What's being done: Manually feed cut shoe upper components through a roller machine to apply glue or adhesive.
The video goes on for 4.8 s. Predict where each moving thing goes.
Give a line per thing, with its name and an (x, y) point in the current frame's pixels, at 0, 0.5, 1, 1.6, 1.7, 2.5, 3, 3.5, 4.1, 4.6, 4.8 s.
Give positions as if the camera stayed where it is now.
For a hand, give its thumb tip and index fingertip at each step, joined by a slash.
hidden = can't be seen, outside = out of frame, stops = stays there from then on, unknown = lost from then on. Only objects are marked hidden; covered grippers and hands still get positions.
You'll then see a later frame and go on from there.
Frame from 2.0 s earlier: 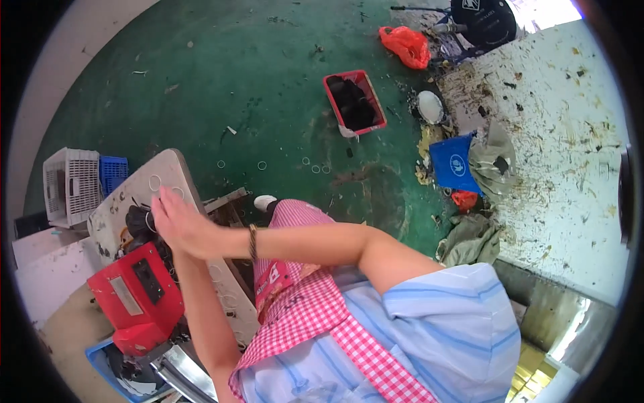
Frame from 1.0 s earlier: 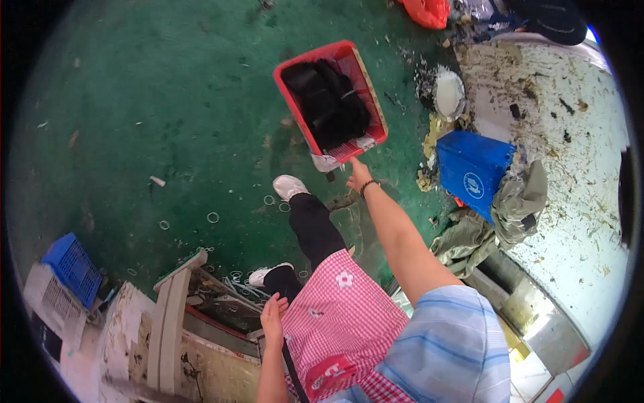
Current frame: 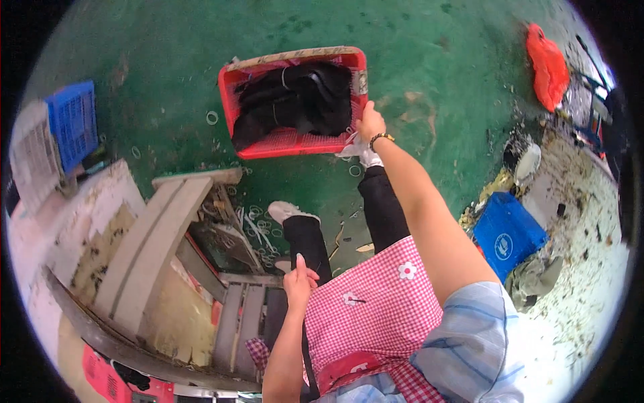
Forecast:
red plastic basket: (294, 103) (281, 113) stops
thick bundle of black shoe uppers: (282, 116) (282, 116) (309, 130) (338, 346) (336, 352) (294, 383) (270, 395) (251, 393) (287, 394) (269, 395) (263, 365)
bundle of dark grey shoe uppers: (294, 83) (287, 94) (327, 79) (363, 191) (255, 265) (206, 377) outside outside outside outside hidden
yellow rubber band: (275, 114) (275, 114) (307, 113) outside outside outside outside outside hidden hidden hidden
left hand: (306, 259)/(313, 273) (295, 190)/(287, 179) (312, 136)/(302, 130) outside/(299, 387) outside/(299, 393) outside outside outside outside outside outside
right hand: (356, 121)/(368, 110) (287, 112)/(285, 91) (340, 106)/(340, 80) (381, 330)/(321, 137) outside/(149, 251) (222, 375)/(198, 387) outside outside (161, 396)/(153, 392) outside outside

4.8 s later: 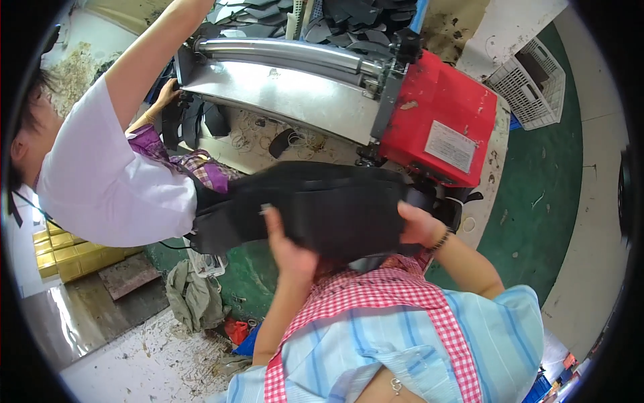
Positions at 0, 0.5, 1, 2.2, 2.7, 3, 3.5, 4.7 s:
thick bundle of black shoe uppers: (307, 212) (342, 193) (357, 190) stops
left hand: (268, 207)/(292, 191) (328, 196)/(343, 201) (297, 167)/(300, 176) (249, 200)/(245, 185) (328, 176)/(359, 147) (489, 199)/(496, 184) (512, 216)/(504, 219) (529, 176)/(531, 187)
right hand: (392, 198)/(362, 200) (334, 102)/(356, 64) (298, 41)/(321, 48) (240, 72)/(238, 70) (324, 150)/(360, 98) (479, 209)/(509, 179) (508, 218)/(536, 198) (555, 233)/(567, 189)

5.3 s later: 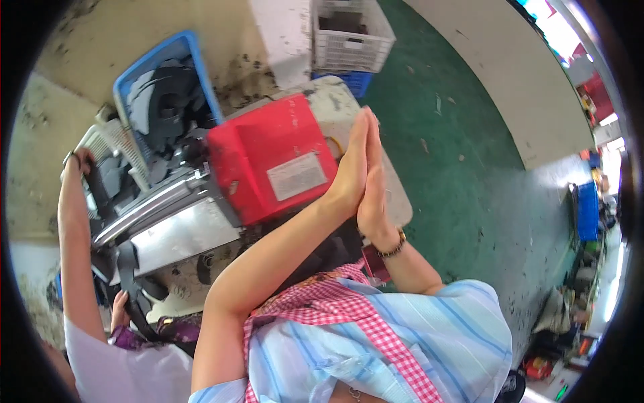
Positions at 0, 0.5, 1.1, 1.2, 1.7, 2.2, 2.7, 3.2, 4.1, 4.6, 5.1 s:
red plastic basket: (375, 264) (375, 264) (375, 264) (375, 264) (375, 264) (375, 264) (375, 264) (375, 264) (433, 245) (408, 24) (167, 77)
blue basket of cut pieces: (168, 99) (168, 99) (174, 110) (180, 104) (176, 83) (316, 31) (476, 194) (436, 228) (421, 213) stops
left hand: (368, 133)/(372, 117) (397, 130)/(378, 93) (285, 285)/(274, 274) (289, 281)/(271, 265) (290, 287)/(272, 269) (282, 285)/(266, 266) (255, 284)/(235, 264) (221, 280)/(198, 263) (247, 295)/(221, 276) (269, 290)/(263, 281) (270, 300)/(267, 299)
right hand: (390, 137)/(386, 103) (391, 81)/(378, 58) (212, 97)/(223, 97) (223, 96)/(226, 95) (225, 68)/(228, 64) (394, 14)/(404, 22) (481, 223)/(483, 224) (426, 241)/(425, 242) (465, 250)/(466, 243) (489, 16)/outside (187, 16)/(179, 15)

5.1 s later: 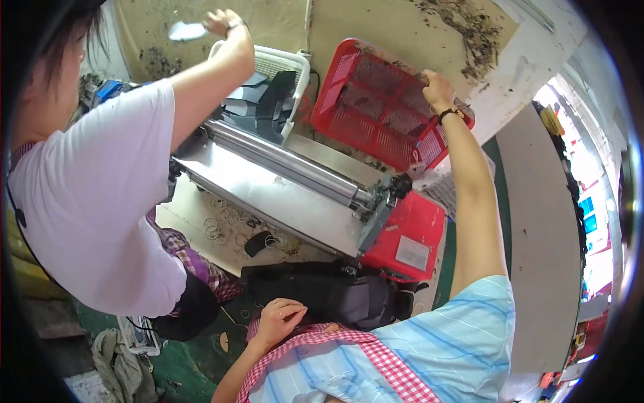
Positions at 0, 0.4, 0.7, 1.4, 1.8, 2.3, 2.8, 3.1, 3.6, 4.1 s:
red plastic basket: (387, 106) (367, 126) stops
left hand: (304, 311)/(302, 308) (284, 298)/(282, 310) (319, 261)/(317, 272) (440, 279)/(439, 277) (453, 326)/(447, 323) (451, 349)/(438, 349) (452, 365)/(438, 365) (465, 359)/(478, 354) (464, 363)/(468, 361) (437, 365)/(450, 362)
right hand: (428, 85)/(423, 77) (395, 111)/(396, 95) (438, 115)/(432, 105) (504, 289)/(495, 260) (505, 341)/(490, 308) (496, 361)/(501, 326) (483, 379)/(501, 340) (491, 377)/(494, 333) (483, 365)/(477, 320) (492, 369)/(482, 322)

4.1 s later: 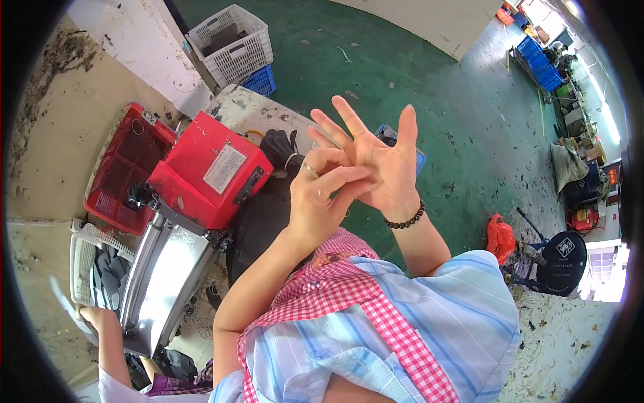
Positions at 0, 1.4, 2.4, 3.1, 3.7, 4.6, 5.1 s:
left hand: (364, 188)/(365, 172) (263, 280)/(274, 288) (280, 237)/(251, 229) (262, 237)/(253, 235) (263, 242)/(253, 238) (277, 248)/(252, 236) (267, 251)/(255, 246)
right hand: (417, 107)/(332, 101) (293, 203)/(310, 208) (107, 278)/(106, 266) (96, 331)/(91, 323) (107, 338)/(101, 339) (149, 186)/(150, 176) (143, 261)/(145, 238)

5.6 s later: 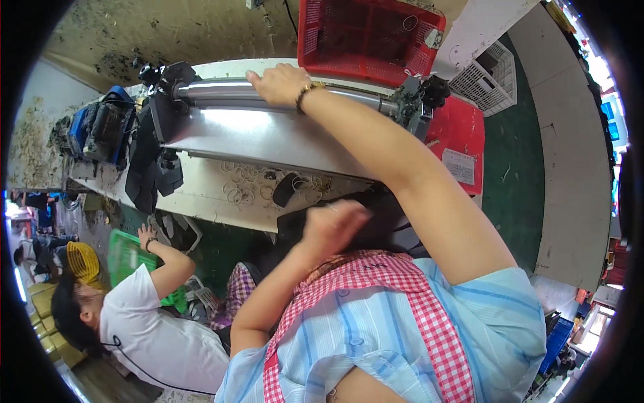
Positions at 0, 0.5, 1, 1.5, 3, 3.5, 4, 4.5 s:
black shoe upper piece: hidden (304, 151) (312, 89) hidden hidden hidden hidden hidden
black shoe upper piece: hidden hidden hidden hidden (353, 216) (302, 125) (312, 58) hidden
black shoe upper piece: hidden hidden hidden hidden hidden hidden (358, 206) (326, 55)
left hand: (363, 212)/(358, 208) (318, 140)/(303, 133) (365, 213)/(355, 210) (324, 137)/(305, 131) (343, 204)/(333, 204) (387, 225)/(374, 211) (344, 204)/(340, 203) (373, 217)/(368, 211)
right hand: (249, 73)/(267, 76) (281, 80)/(300, 87) outside (312, 99)/(330, 93) outside (322, 70)/(335, 54) (349, 4)/(340, 5) (343, 43)/(354, 34)

